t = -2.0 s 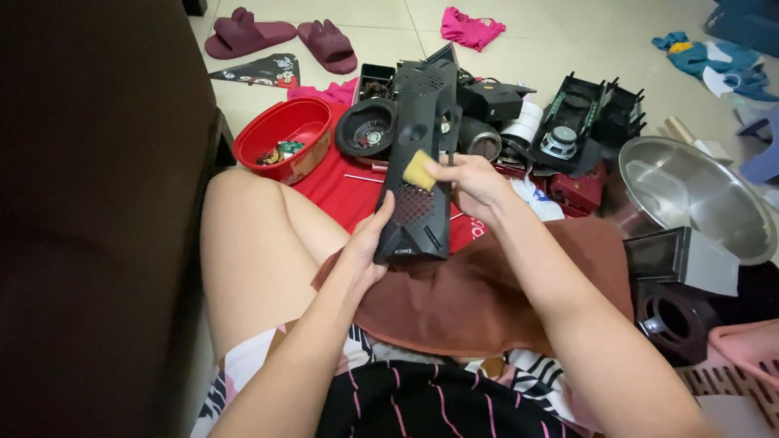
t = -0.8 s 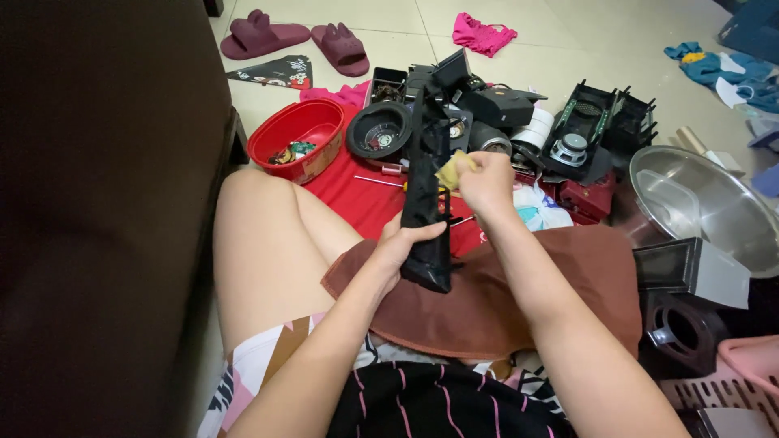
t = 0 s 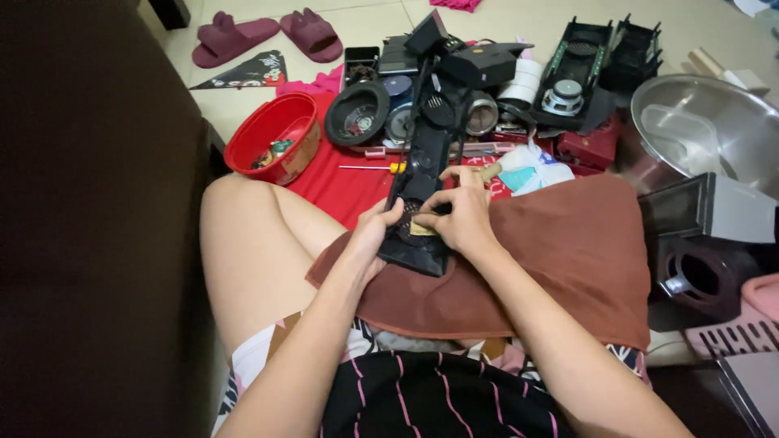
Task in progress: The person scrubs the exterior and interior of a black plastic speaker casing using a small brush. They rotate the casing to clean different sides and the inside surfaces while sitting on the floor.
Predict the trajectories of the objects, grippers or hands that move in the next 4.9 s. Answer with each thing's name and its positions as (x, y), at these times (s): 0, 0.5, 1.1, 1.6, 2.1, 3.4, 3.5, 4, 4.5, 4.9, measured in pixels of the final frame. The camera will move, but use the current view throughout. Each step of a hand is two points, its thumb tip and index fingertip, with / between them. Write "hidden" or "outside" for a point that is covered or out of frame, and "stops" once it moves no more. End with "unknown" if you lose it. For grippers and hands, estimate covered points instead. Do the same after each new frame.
small yellow scrubbing sponge: (422, 226) (414, 219) (416, 225) (418, 225) (416, 234) (415, 228) (415, 223) (414, 218) (421, 221) (425, 211)
right hand: (419, 219)/(422, 210) (413, 219)/(420, 204) (417, 229)/(422, 220) (416, 225)/(421, 215) (416, 231)/(415, 219) (415, 222)/(418, 208) (417, 219)/(419, 206) (422, 217)/(423, 204) (427, 221)/(434, 214) (428, 204)/(428, 201)

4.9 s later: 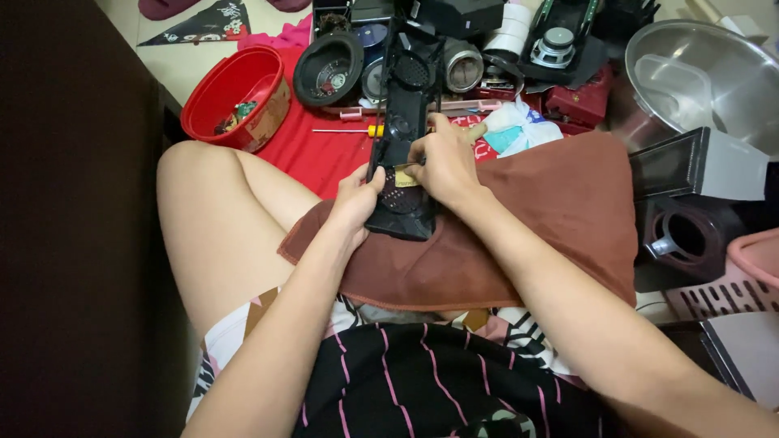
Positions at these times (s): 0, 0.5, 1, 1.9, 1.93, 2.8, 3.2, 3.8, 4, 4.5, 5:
left hand: (378, 163)/(380, 163) (380, 162)/(380, 162) (378, 163)/(380, 161) (377, 158)/(377, 157) (377, 158)/(378, 158) (367, 149)/(377, 161) (377, 161)/(377, 164) stops
right hand: (409, 170)/(409, 167) (406, 170)/(409, 167) (399, 163)/(402, 163) (394, 160)/(399, 158) (394, 160)/(397, 160) (383, 191)/(371, 176) (395, 204)/(387, 197) (400, 205)/(386, 201) (428, 183)/(419, 163) (399, 207)/(386, 200) (407, 189)/(404, 179)

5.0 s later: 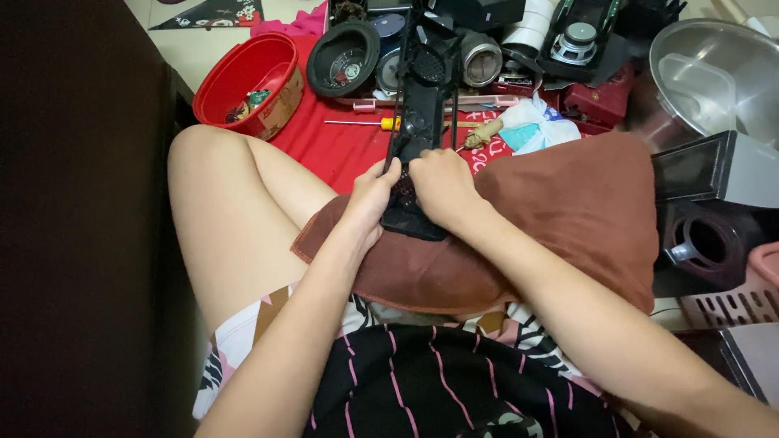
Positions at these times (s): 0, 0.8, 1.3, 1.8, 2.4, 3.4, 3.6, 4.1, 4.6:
long black plastic speaker casing: (421, 127) (426, 125) (450, 176) (437, 218) (447, 257) stops
small yellow scrubbing sponge: hidden hidden (436, 139) (432, 184) (437, 229) (473, 149) (473, 149) (474, 151) (470, 144)
left hand: (399, 155)/(396, 160) (400, 163)/(399, 165) (445, 218)/(429, 216) (418, 125)/(402, 150) (414, 196)/(413, 203) (417, 200)/(413, 199) (414, 204)/(421, 215) (426, 203)/(416, 197) (423, 200)/(417, 199)
right hand: (427, 188)/(424, 178) (480, 128)/(475, 118) (449, 151)/(438, 147) (445, 194)/(438, 193) (454, 227)/(447, 233) (477, 157)/(469, 149) (474, 172)/(465, 166) (471, 161)/(469, 160) (472, 155)/(470, 160)

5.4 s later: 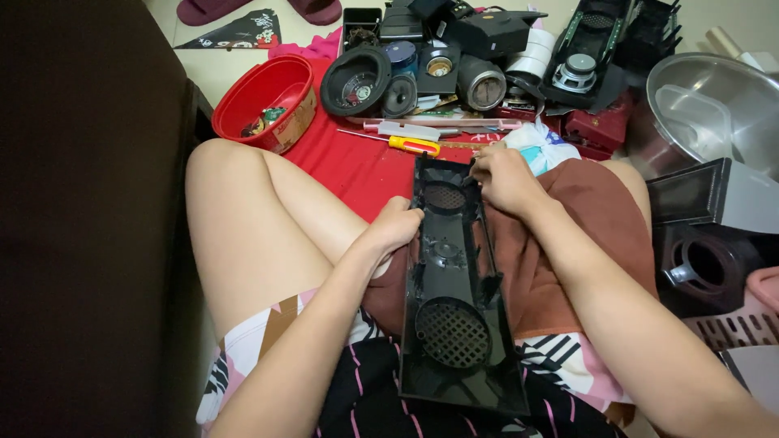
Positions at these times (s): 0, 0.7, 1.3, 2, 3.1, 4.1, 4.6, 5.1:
small yellow scrubbing sponge: (472, 165) (475, 171) (476, 180) (498, 182) (501, 201) (493, 200) (492, 203) (485, 210)
right hand: (474, 173)/(472, 179) (473, 183)/(473, 183) (477, 185)/(480, 185) (513, 185)/(502, 190) (514, 184)/(506, 189) (495, 191)/(489, 189) (497, 192)/(495, 195) (490, 197)/(488, 198)

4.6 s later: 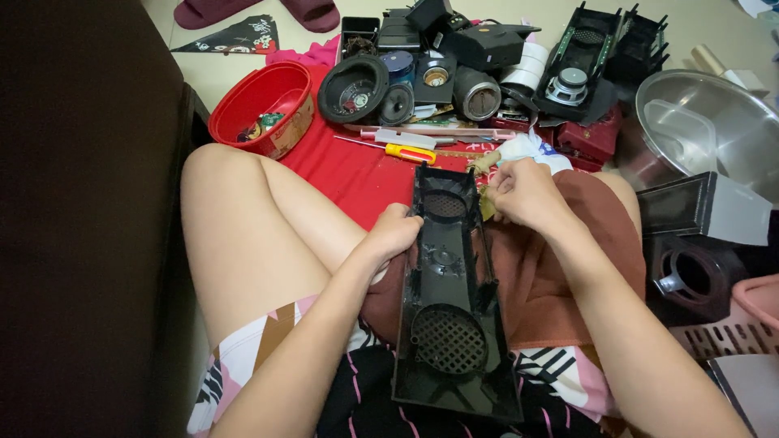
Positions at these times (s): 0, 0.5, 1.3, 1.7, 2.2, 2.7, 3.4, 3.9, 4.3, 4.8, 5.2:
long black plastic speaker casing: (448, 282) (449, 283) (450, 282) (448, 280) (449, 281) (449, 283) (449, 280) (444, 265) stops
small yellow scrubbing sponge: (488, 206) (482, 212) hidden hidden (488, 207) (488, 209) (486, 202) (480, 196) (477, 190) (485, 184) (483, 195)
left hand: (426, 224)/(422, 228) (427, 224)/(422, 227) (424, 224)/(424, 234) (425, 223)/(423, 224) (429, 220)/(417, 214) (420, 220)/(421, 221) (421, 220)/(417, 215) (411, 210)/(417, 205) (415, 210)/(423, 205) (417, 212)/(424, 208) (414, 211)/(422, 211)
right hand: (493, 195)/(492, 198) (486, 200)/(484, 200) (487, 194)/(492, 208) (482, 207)/(487, 216) (485, 210)/(492, 216) (486, 213)/(490, 211) (478, 212)/(484, 205) (474, 200)/(474, 185) (474, 197)/(475, 177) (484, 182)/(490, 173) (483, 194)/(487, 187)

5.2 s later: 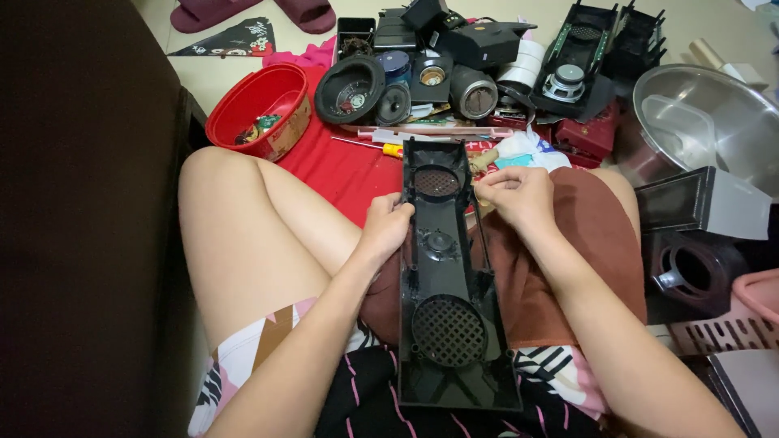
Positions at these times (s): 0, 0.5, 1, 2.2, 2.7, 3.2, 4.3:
long black plastic speaker casing: (444, 266) (447, 270) (448, 269) (447, 250) (443, 245) (439, 253) (428, 236)
small yellow scrubbing sponge: (480, 192) (479, 195) (482, 202) (540, 176) (594, 166) (565, 140) (453, 190)
brown towel: (519, 270) (519, 270) (519, 270) (532, 260) (540, 248) (542, 254) (542, 254)
left hand: (411, 210)/(419, 210) (417, 212)/(419, 212) (416, 209)/(419, 209) (413, 197)/(416, 188) (408, 195)/(414, 188) (408, 198)/(413, 190) (403, 177)/(396, 166)
right hand: (480, 191)/(484, 184) (482, 197)/(485, 189) (482, 203)/(485, 195) (538, 178)/(549, 176) (596, 189)/(611, 169) (563, 151)/(568, 146) (460, 185)/(469, 205)

